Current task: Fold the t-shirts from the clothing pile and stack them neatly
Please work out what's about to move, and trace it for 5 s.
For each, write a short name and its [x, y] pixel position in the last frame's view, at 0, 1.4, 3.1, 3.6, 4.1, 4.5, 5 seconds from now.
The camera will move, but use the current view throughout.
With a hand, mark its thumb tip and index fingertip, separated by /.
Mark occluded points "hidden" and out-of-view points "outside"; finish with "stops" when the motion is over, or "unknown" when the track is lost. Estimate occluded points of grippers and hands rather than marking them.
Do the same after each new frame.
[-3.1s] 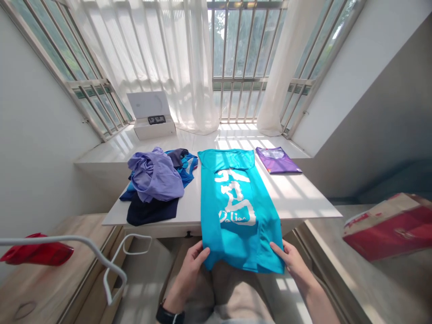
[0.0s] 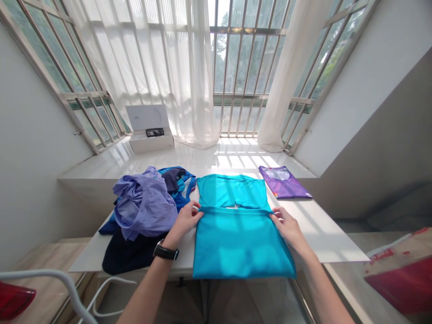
turquoise t-shirt: [238, 225] [236, 221] [238, 220] [238, 229] [240, 240] [238, 216] [234, 217]
left hand: [204, 213]/[201, 210] [222, 228]/[219, 208] [220, 260]/[222, 236] [204, 281]/[212, 257] [200, 272]/[205, 269] [210, 196]/[204, 201] [201, 195]/[197, 200]
right hand: [269, 214]/[270, 213] [252, 223]/[255, 208] unknown

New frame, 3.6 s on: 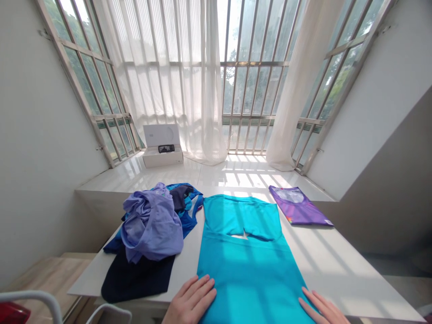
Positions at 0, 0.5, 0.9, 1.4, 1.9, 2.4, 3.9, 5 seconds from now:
turquoise t-shirt: [248, 259] [250, 273] [247, 243] [243, 243] [242, 243] [244, 240] [233, 217] [234, 220]
left hand: outside/[218, 292] [204, 311]/[210, 308] [218, 217]/[211, 222] [208, 215]/[204, 221] [206, 216]/[203, 217] [218, 226]/[223, 220] [232, 240]/[232, 221] [219, 257]/[226, 245]

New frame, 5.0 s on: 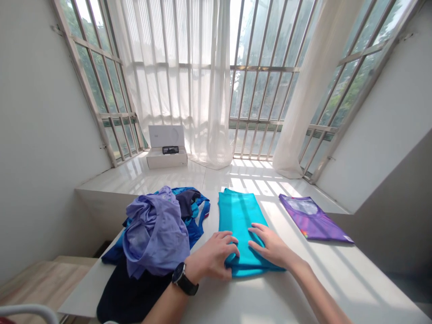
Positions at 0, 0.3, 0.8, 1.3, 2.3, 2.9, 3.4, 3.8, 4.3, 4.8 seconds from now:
left hand: [230, 275]/[238, 260] [228, 268]/[233, 255] [221, 265]/[233, 257] [228, 250]/[231, 251] [232, 243]/[229, 245] [242, 302]/[237, 279] [235, 278]/[237, 278] [234, 261]/[240, 265] [240, 269]/[240, 266] [241, 253]/[236, 258]
right hand: [249, 241]/[247, 230] [248, 229]/[246, 231] [249, 234]/[248, 241] [240, 248]/[240, 249] [242, 249]/[241, 244] [242, 238]/[247, 247] [245, 238]/[247, 245] [246, 239]/[247, 245] [247, 234]/[250, 242] [248, 232]/[249, 239]

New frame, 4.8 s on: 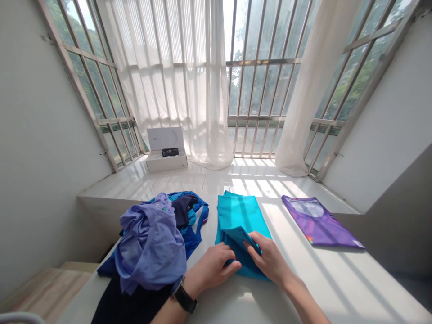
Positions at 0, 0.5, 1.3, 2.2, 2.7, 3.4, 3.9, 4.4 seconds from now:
turquoise t-shirt: [242, 232] [242, 233] [243, 231] [244, 233] [244, 244] [253, 268] [261, 273] [255, 266]
left hand: [239, 264]/[234, 269] [234, 260]/[234, 261] [234, 259]/[229, 245] [242, 273]/[241, 243] [240, 278]/[242, 261] [240, 295]/[238, 260] [241, 285]/[231, 254] [239, 252]/[234, 230]
right hand: [246, 241]/[248, 248] [247, 239]/[250, 245] [236, 259]/[234, 259] [248, 243]/[243, 239] [248, 258]/[246, 240] [280, 274]/[277, 258] [285, 311]/[283, 297] [235, 323]/[239, 296]

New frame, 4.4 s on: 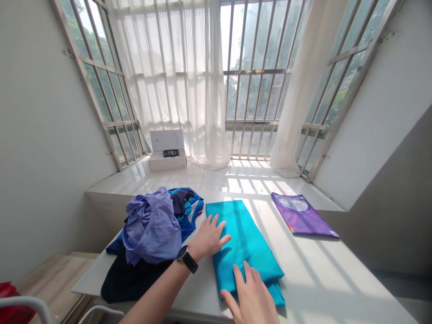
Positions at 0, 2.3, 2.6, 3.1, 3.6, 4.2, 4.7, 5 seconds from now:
turquoise t-shirt: [240, 249] [230, 240] [230, 238] [231, 236] [231, 237] stops
left hand: [228, 238]/[224, 221] [235, 257]/[237, 263] [235, 261]/[243, 262] [238, 264]/[244, 258] [230, 273]/[236, 274] [224, 274]/[235, 270] [223, 280]/[231, 280] [233, 290]/[238, 272]
right hand: [220, 292]/[225, 271] [248, 288]/[242, 291] [249, 270]/[243, 267] [244, 261]/[241, 262] [249, 262]/[247, 263] [257, 264]/[260, 261] [265, 280]/[253, 279] [259, 308]/[252, 283]

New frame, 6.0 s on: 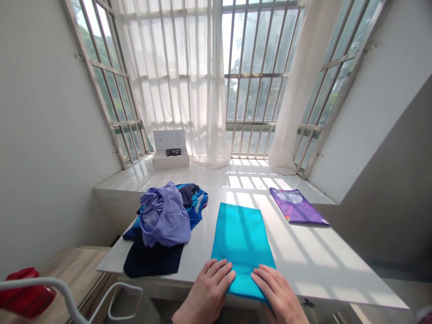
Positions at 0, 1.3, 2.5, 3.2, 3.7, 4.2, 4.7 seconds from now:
turquoise t-shirt: [242, 247] [244, 236] [243, 234] [247, 234] [234, 226] [237, 224] [238, 219]
left hand: [224, 288]/[238, 276] [227, 236]/[220, 245] [237, 257]/[239, 237] [240, 243]/[242, 238] [234, 251]/[229, 246] [239, 259]/[243, 238] [236, 244]/[240, 228]
right hand: [264, 295]/[251, 277] [258, 237]/[263, 250] [237, 263]/[241, 241] [252, 256]/[252, 244] [264, 239]/[256, 235] [247, 208]/[242, 204] [250, 207]/[248, 208]

